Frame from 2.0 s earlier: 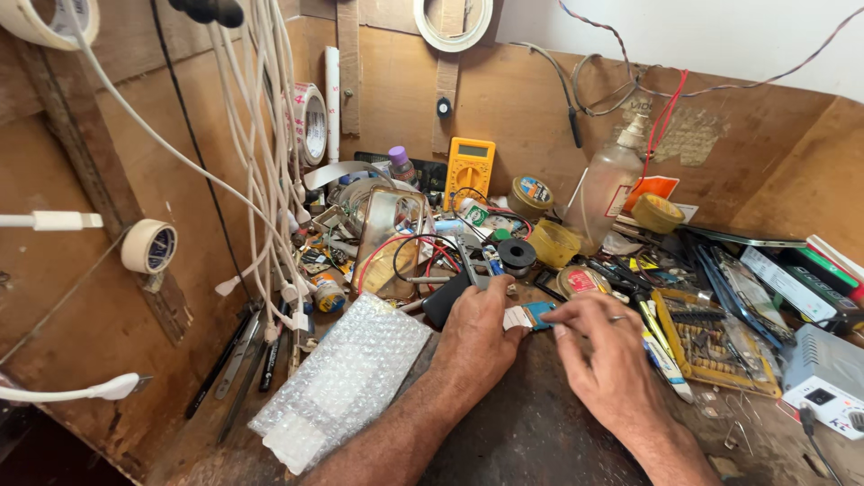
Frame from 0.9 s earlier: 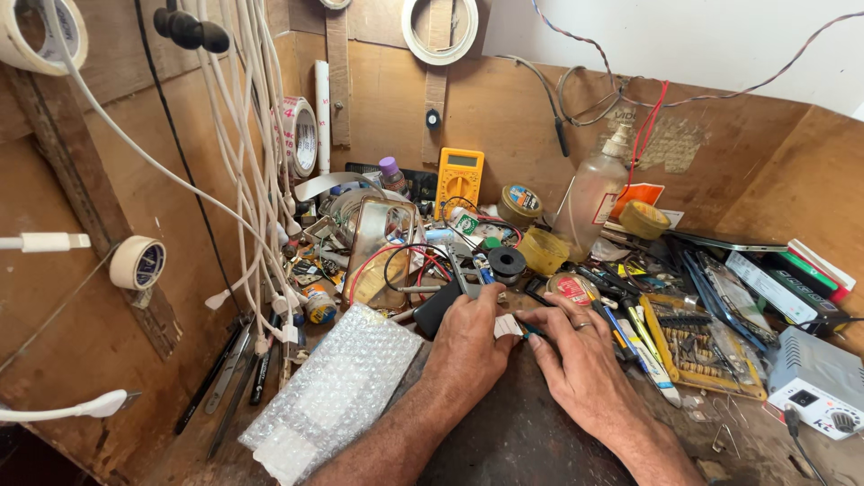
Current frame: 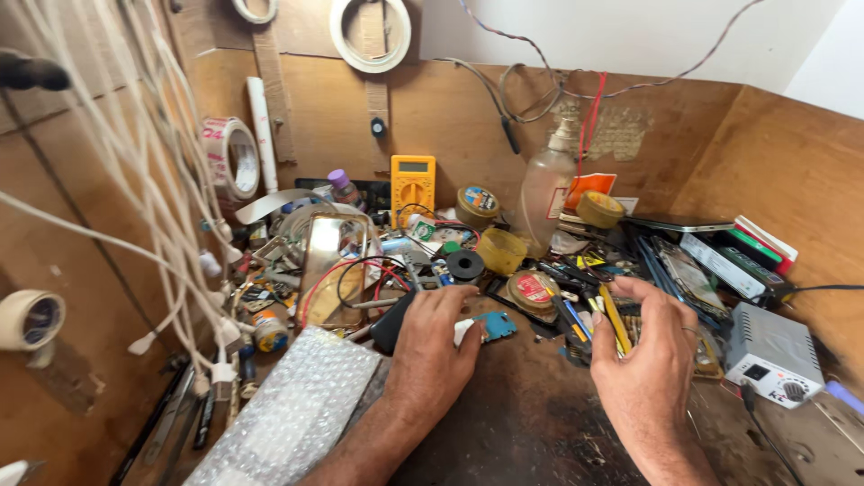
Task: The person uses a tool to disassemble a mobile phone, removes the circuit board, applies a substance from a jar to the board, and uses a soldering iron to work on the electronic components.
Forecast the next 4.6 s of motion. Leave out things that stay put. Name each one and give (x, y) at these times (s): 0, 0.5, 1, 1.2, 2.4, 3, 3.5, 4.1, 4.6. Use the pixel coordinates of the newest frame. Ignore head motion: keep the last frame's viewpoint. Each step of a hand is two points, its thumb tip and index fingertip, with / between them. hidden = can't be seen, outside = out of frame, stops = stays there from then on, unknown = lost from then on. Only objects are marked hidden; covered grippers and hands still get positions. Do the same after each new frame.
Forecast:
purple soldering iron: (845, 397) (845, 397) outside outside (634, 246) (616, 308) (576, 342) (575, 353) (572, 358)
left hand: (479, 325)/(471, 290) (765, 311)/(720, 239) outside/(850, 313) outside/(833, 327) (615, 231)/(615, 251) (504, 299)/(501, 295) (472, 344)/(462, 309) (463, 340)/(461, 311) (462, 340)/(459, 311)
right hand: (596, 319)/(623, 287) (744, 332)/(797, 287) outside outside (609, 341)/(633, 303) (626, 307)/(601, 295) (577, 331)/(549, 317) (549, 344)/(536, 334) (542, 349)/(532, 340)

